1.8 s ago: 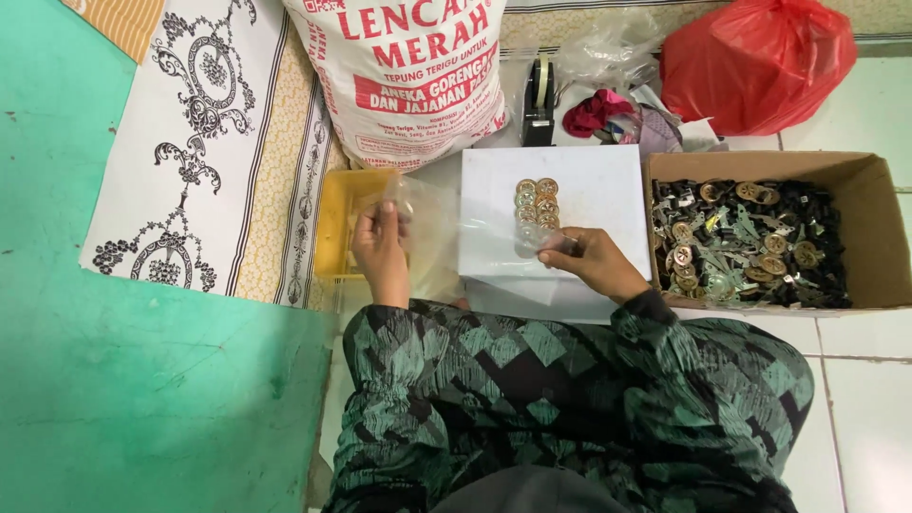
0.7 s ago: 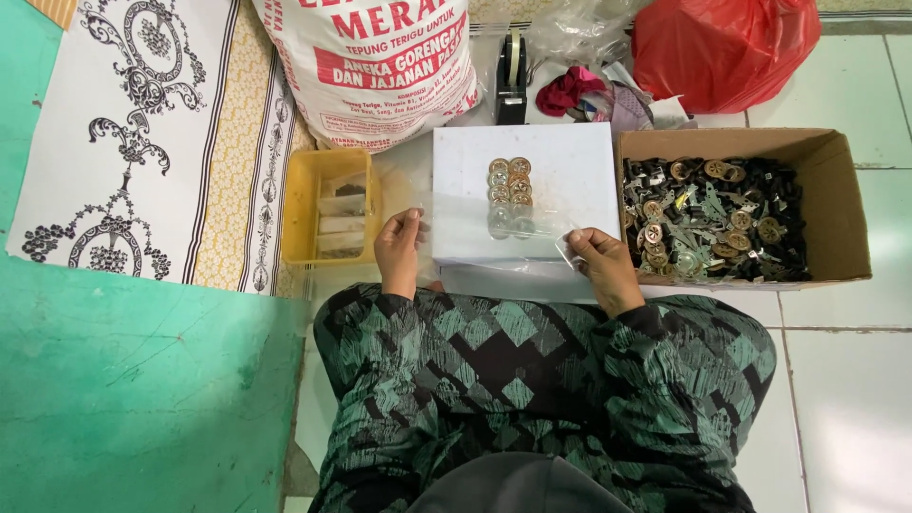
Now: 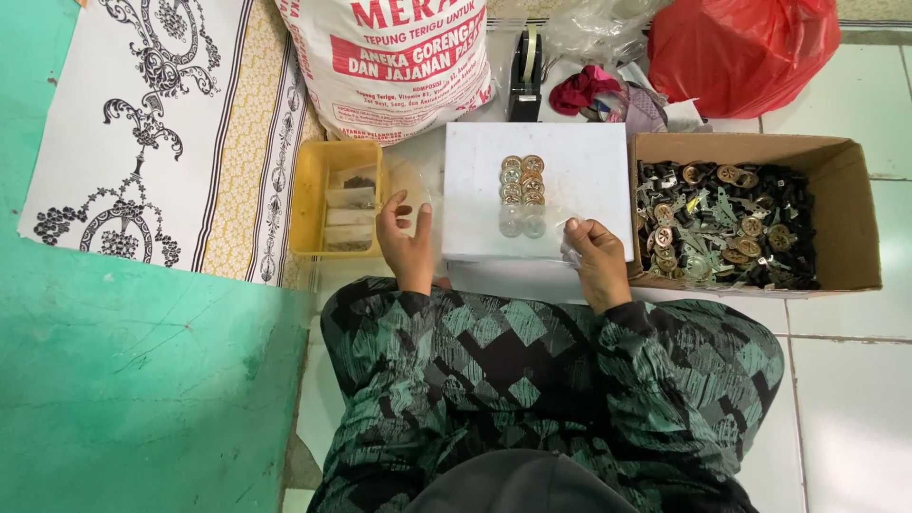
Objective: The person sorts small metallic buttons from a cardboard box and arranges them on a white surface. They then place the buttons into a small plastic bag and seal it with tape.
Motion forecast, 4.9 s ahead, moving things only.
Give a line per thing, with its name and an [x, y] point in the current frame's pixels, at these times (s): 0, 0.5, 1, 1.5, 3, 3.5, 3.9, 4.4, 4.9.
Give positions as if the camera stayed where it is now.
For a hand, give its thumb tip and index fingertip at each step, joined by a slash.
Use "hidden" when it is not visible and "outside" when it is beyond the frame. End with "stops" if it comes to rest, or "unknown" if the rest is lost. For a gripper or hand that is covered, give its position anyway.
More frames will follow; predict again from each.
clear plastic bag: [510, 228] [517, 229] [513, 208] [481, 229] [467, 235] [464, 225] [461, 226] [461, 223] [467, 227]
round gold button: [534, 227] [534, 227] hidden hidden hidden [535, 229] [537, 231] [519, 225] [491, 227]
round gold button: [510, 227] [510, 227] [510, 227] [510, 227] [510, 227] [510, 227] [510, 227] [509, 225] [485, 226]
left hand: [420, 206]/[404, 198] [541, 262]/[517, 252] [506, 253]/[505, 241] [494, 244]/[478, 223] [477, 222]/[475, 222] stops
right hand: [567, 217]/[569, 238] [528, 237]/[529, 258] [520, 244]/[530, 237] [498, 228]/[499, 227] [483, 259]/[487, 247] [537, 222]/[540, 208] [531, 239]/[542, 219] [515, 239]/[516, 217] [489, 234]/[488, 220]

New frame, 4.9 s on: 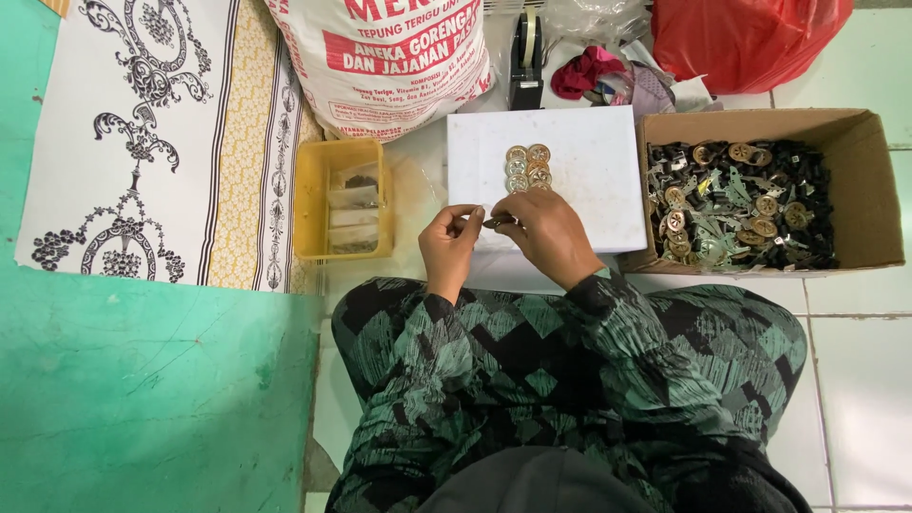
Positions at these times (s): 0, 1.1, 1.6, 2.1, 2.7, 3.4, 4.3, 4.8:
clear plastic bag: [473, 222] [483, 193] [497, 189] [497, 188] [486, 194] [485, 184] [500, 176] [497, 177]
round gold button: [542, 186] [542, 186] [532, 207] [556, 154] hidden hidden hidden hidden
left hand: [479, 211]/[480, 212] [468, 156]/[468, 154] [486, 154]/[485, 153] [488, 149]/[488, 147] [469, 138]/[471, 136] [462, 144]/[464, 141] [485, 137]/[487, 136] [481, 140]/[484, 140]
right hand: [497, 228]/[495, 214] [545, 226]/[552, 204] [523, 223]/[530, 206] [555, 159]/[576, 144] [505, 168]/[500, 164] [550, 210]/[545, 182] [547, 208]/[540, 186] [552, 208]/[551, 194]

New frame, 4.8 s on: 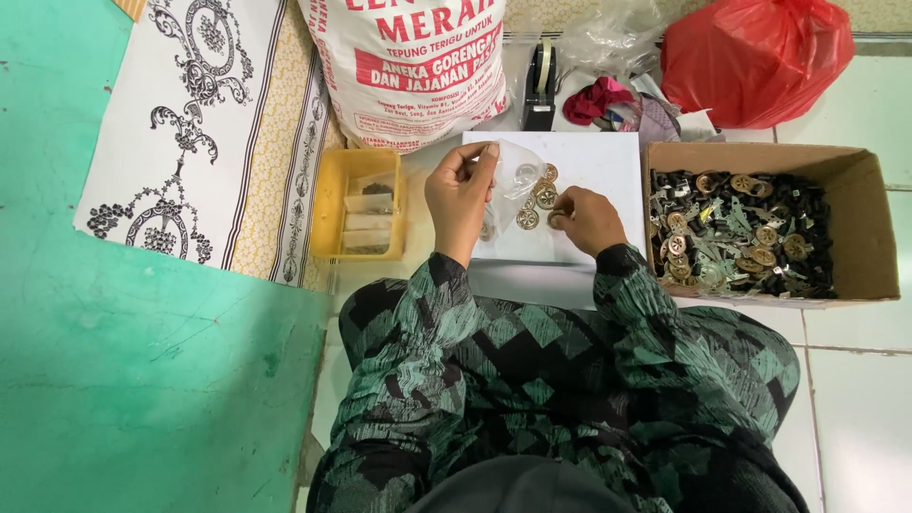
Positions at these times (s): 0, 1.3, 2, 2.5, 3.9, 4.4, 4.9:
round gold button: [544, 194] hidden hidden hidden [548, 191] [549, 190] [538, 140]
right hand: [558, 222]/[558, 209] [528, 225]/[534, 195] [529, 226]/[526, 203] [533, 228]/[536, 210] [551, 200]/[554, 173] [544, 206]/[552, 186] [539, 143]/[539, 118]

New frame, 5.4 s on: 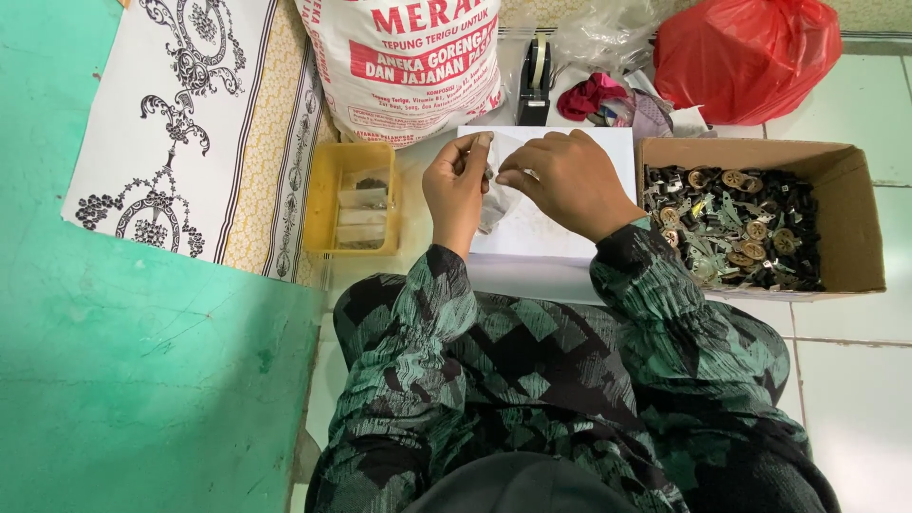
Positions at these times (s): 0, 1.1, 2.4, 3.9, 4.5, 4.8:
clear plastic bag: [496, 192] [512, 184] [516, 190] [518, 172] [514, 188] [509, 185]
round gold button: hidden [548, 173] [532, 136] hidden hidden hidden
left hand: [484, 140]/[490, 141] [484, 146]/[491, 146] [495, 146]/[500, 146] [499, 235]/[494, 220] [497, 225]/[470, 193] [515, 166]/[490, 155]
right hand: [502, 174]/[509, 168] [549, 181]/[548, 170] [526, 147]/[538, 117] [562, 122]/[561, 115] [551, 159]/[550, 148] [523, 170]/[518, 167]

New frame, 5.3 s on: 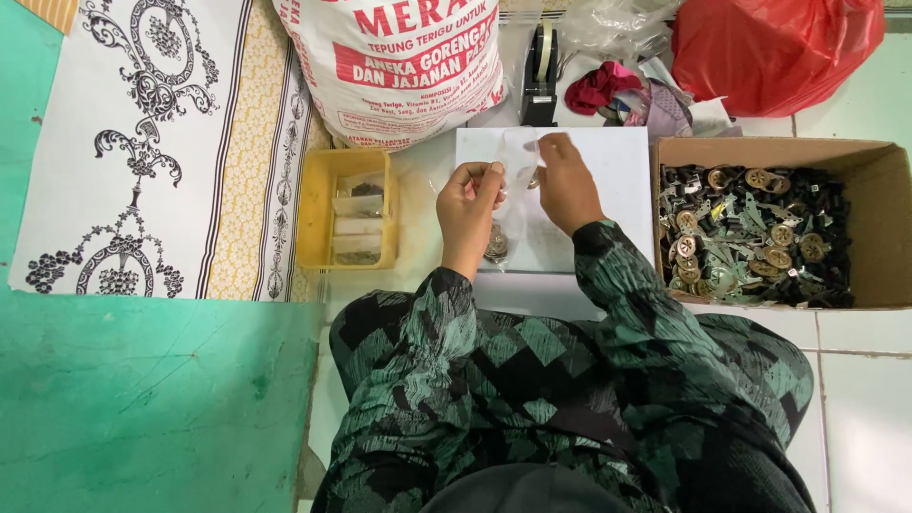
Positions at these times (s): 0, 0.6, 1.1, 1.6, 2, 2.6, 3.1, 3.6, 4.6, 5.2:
clear plastic bag: [507, 197] [507, 197] [492, 219] [480, 228] [541, 218] [538, 202] [538, 201] [545, 188] [538, 218] [533, 221]
round gold button: [530, 178] [562, 166] [503, 193] hidden hidden hidden hidden hidden hidden hidden
left hand: [498, 169]/[498, 174] [500, 173]/[500, 177] [490, 181]/[492, 186] [462, 203]/[445, 160] [526, 235]/[529, 225] [512, 227]/[514, 190] [524, 221]/[528, 198] [559, 254]/[571, 222] [525, 211]/[528, 198] [512, 217]/[515, 187]
right hand: [541, 167]/[537, 146] [552, 166]/[554, 159] [509, 168]/[508, 165] [506, 200]/[504, 199] [575, 202]/[568, 204] [559, 216]/[556, 180] [528, 205]/[521, 173] [584, 125]/[599, 124] [562, 187]/[551, 175] [560, 216]/[546, 210]

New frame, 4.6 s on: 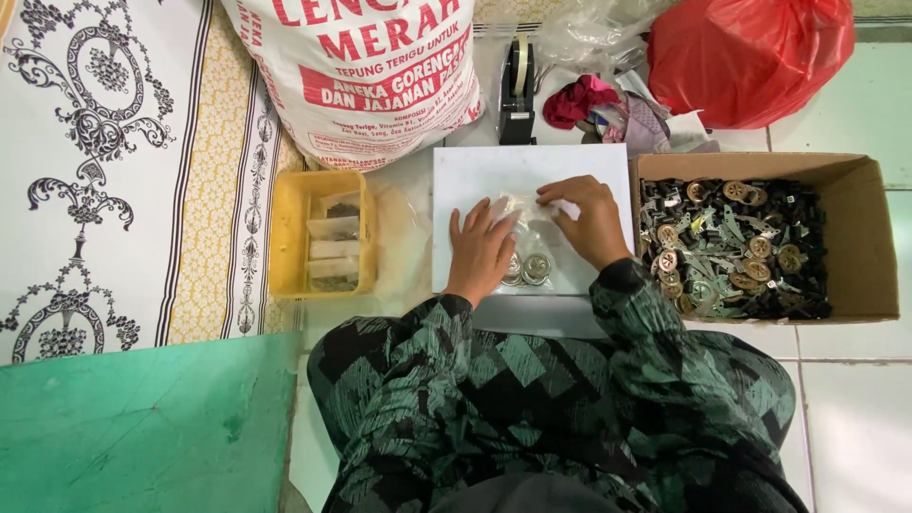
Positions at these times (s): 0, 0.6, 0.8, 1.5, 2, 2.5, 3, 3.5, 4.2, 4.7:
clear plastic bag: [527, 242] [522, 245] [525, 245] [528, 243] [523, 246] [521, 250] [521, 251] [521, 253] [521, 255] [520, 261]
left hand: [513, 234]/[515, 219] [499, 239]/[502, 210] [507, 243]/[515, 234] [508, 241]/[517, 235] [505, 215]/[504, 195] [488, 210]/[497, 210] [498, 220]/[500, 203] [506, 226]/[502, 216] [492, 227]/[501, 220] [493, 240]/[505, 238]
right hand: [550, 210]/[539, 197] [549, 238]/[535, 233] [556, 233]/[537, 227] [545, 222]/[549, 192] [544, 211]/[543, 200] [549, 217]/[543, 217] [549, 226]/[544, 212] [562, 212]/[549, 204] [544, 231]/[541, 224] [540, 237]/[539, 240]

